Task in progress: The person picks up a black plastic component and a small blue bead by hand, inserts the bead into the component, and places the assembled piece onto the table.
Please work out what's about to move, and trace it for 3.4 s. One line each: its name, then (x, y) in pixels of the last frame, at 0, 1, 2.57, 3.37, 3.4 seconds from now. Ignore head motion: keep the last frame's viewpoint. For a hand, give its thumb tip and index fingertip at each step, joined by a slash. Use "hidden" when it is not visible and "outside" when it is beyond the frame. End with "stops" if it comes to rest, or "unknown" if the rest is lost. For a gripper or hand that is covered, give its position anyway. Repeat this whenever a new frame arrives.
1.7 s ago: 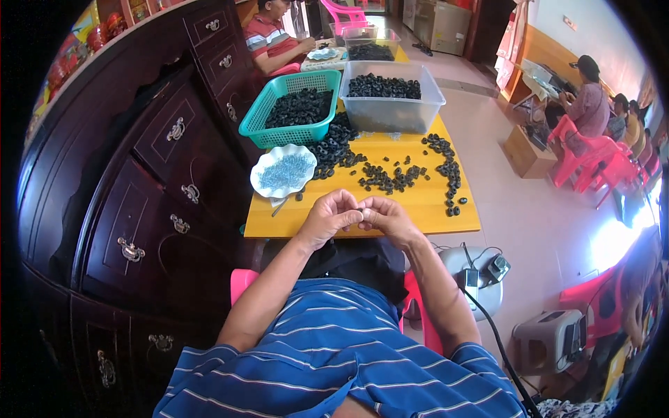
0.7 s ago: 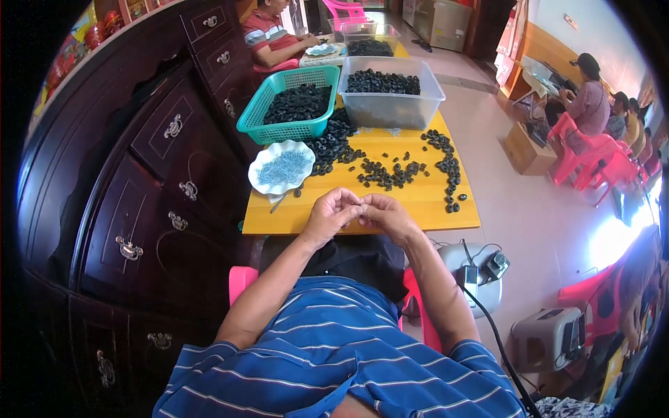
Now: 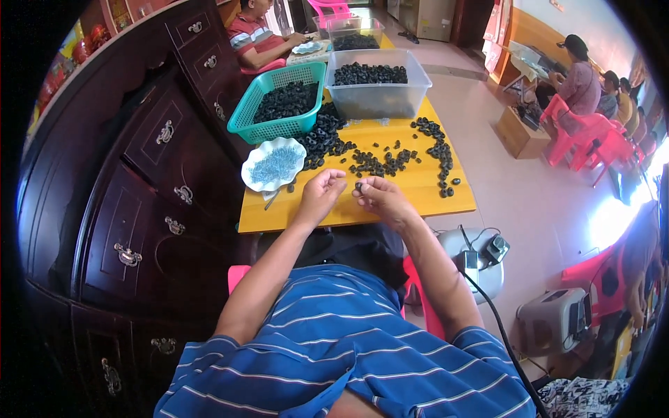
left hand: (346, 184)/(344, 177) (338, 177)/(338, 178) (350, 196)/(348, 197) (357, 201)/(353, 179) (356, 200)/(352, 179)
right hand: (361, 186)/(357, 185) (372, 179)/(368, 178) (355, 197)/(355, 198) (358, 187)/(353, 191) (358, 188)/(353, 192)

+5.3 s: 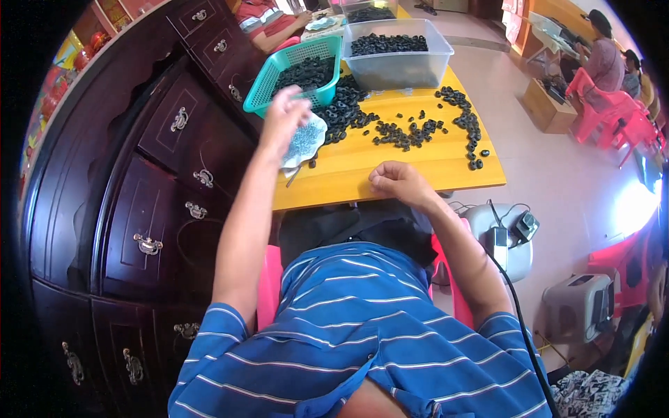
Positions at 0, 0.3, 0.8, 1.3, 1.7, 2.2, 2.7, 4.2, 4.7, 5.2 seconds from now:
black plastic component: hidden hidden hidden hidden hidden hidden hidden (391, 139) (396, 138) (404, 142)
small blue bead: hidden hidden hidden hidden hidden hidden hidden (383, 143) (388, 138) (397, 139)
left hand: (323, 120)/(322, 111) (345, 162)/(346, 156) (346, 168)/(346, 164) (348, 155)/(348, 140) (359, 151)/(361, 138) (315, 158)/(314, 146) (314, 159)/(313, 153) (377, 141)/(382, 138) (383, 137)/(387, 134) (392, 141)/(395, 134)
right hand: (375, 178)/(373, 181) (390, 165)/(388, 163) (409, 141)/(408, 139) (407, 145)/(409, 142) (406, 147)/(406, 146) (403, 148)/(408, 148) (406, 146)/(410, 147) (393, 144)/(391, 137) (395, 141)/(396, 136) (408, 144)/(405, 138)

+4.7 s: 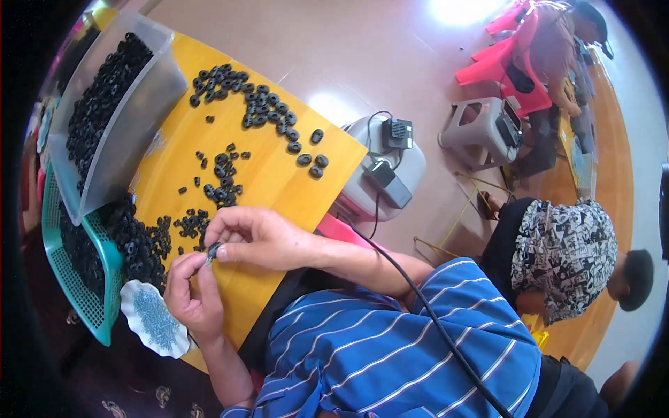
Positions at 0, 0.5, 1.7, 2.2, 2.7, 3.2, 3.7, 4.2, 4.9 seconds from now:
black plastic component: (213, 251) (227, 250) (230, 240) (226, 251) (238, 282) (241, 206) (237, 220) (229, 252) (233, 269)
left hand: (203, 263)/(202, 258) (217, 264)/(212, 259) (218, 269)/(211, 264) (225, 265)/(218, 264) (244, 287)/(229, 281) (229, 250)/(218, 241) (230, 243)/(223, 238) (211, 274)/(209, 272) (223, 280)/(221, 273)
right hand: (218, 257)/(210, 247) (233, 250)/(220, 241) (231, 237)/(223, 229) (231, 244)/(221, 239) (240, 273)/(233, 270) (245, 200)/(236, 200) (242, 214)/(232, 212) (234, 252)/(227, 245) (237, 266)/(230, 262)

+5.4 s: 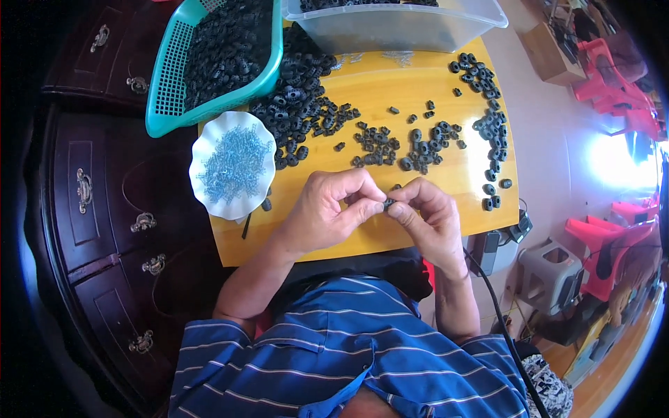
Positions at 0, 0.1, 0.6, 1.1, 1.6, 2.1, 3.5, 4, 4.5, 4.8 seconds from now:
black plastic component: (389, 204) (388, 206) (401, 192) (396, 192) (394, 200) hidden hidden hidden hidden hidden
left hand: (376, 204)/(377, 202) (378, 206)/(378, 203) (399, 209)/(401, 169) (392, 199)/(396, 178) (395, 205)/(395, 188) (373, 224)/(366, 222) (377, 224)/(371, 222) (376, 224)/(368, 224) (375, 223)/(371, 220) (367, 217)/(365, 214)
right hand: (390, 207)/(392, 204) (389, 207)/(391, 204) (410, 196)/(404, 189) (413, 189)/(400, 189) (406, 194)/(399, 191) (366, 151)/(363, 147) (357, 141)/(350, 128) (356, 136)/(352, 121) (345, 136)/(352, 123) (343, 139)/(344, 131)

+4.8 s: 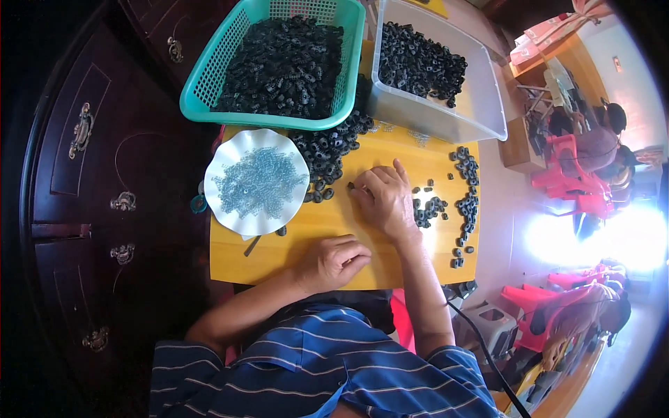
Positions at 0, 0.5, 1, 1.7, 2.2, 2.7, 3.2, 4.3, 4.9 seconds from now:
left hand: (366, 259)/(365, 257) (357, 246)/(355, 234) (354, 241)/(352, 238) stops
right hand: (358, 191)/(363, 185) (362, 249)/(369, 238) (408, 172)/(413, 157) (423, 152)/(423, 148) (425, 152)/(424, 148) (387, 172)/(387, 166) (399, 168)/(399, 162) (392, 167)/(394, 165) (387, 168)/(392, 166)

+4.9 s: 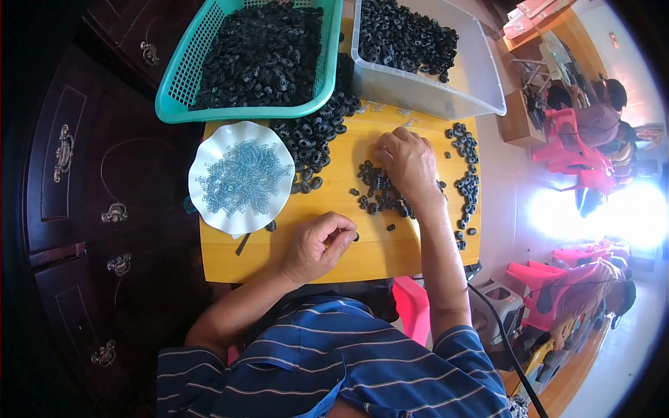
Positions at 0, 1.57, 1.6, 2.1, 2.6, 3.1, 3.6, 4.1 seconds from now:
black plastic component: (356, 236) (342, 221) (342, 221) (346, 226) (344, 222) (344, 219) (349, 227) (351, 233)
left hand: (352, 233)/(351, 231) (337, 213)/(340, 213) (337, 213)/(340, 213) (341, 221)/(343, 217) (346, 227)/(346, 219) (346, 226)/(349, 212) (348, 234)/(349, 218) (351, 239)/(353, 212)
right hand: (381, 151)/(386, 148) (358, 224)/(356, 220) (357, 224)/(356, 220) (357, 225)/(358, 222) (354, 227)/(355, 225) (357, 226)/(358, 223) (361, 223)/(360, 218) (362, 232)/(364, 225)

